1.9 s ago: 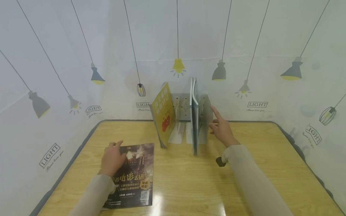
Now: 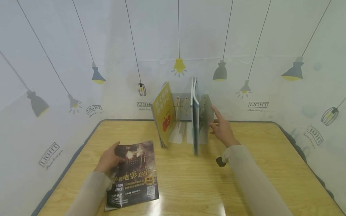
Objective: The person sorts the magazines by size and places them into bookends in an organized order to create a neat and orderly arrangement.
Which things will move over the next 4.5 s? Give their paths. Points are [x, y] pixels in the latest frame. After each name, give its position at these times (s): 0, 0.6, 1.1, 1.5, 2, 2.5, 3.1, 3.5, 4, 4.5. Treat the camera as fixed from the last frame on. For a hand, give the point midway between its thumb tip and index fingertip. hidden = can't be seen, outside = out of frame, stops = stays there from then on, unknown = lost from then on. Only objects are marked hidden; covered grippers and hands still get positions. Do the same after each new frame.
dark-covered movie magazine: [133, 174] [131, 175] [130, 172] [130, 170] [130, 168] [132, 168] [142, 163] [148, 159] [153, 151] [152, 139]
left hand: [125, 149] [120, 150] [118, 146] [116, 144] [116, 143] [116, 143] [126, 139] [132, 137] [135, 134] [139, 130]

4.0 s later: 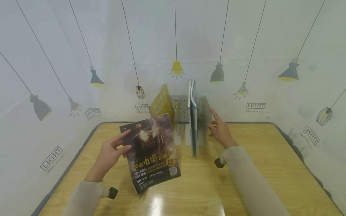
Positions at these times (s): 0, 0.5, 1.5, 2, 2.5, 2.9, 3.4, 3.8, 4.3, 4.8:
dark-covered movie magazine: [151, 153] [151, 141] [153, 124] [157, 122] [161, 121] [163, 120] [163, 118] stops
left hand: [134, 136] [137, 132] [143, 121] [149, 119] [154, 119] [156, 117] [157, 115] [158, 114] [158, 115] [160, 123]

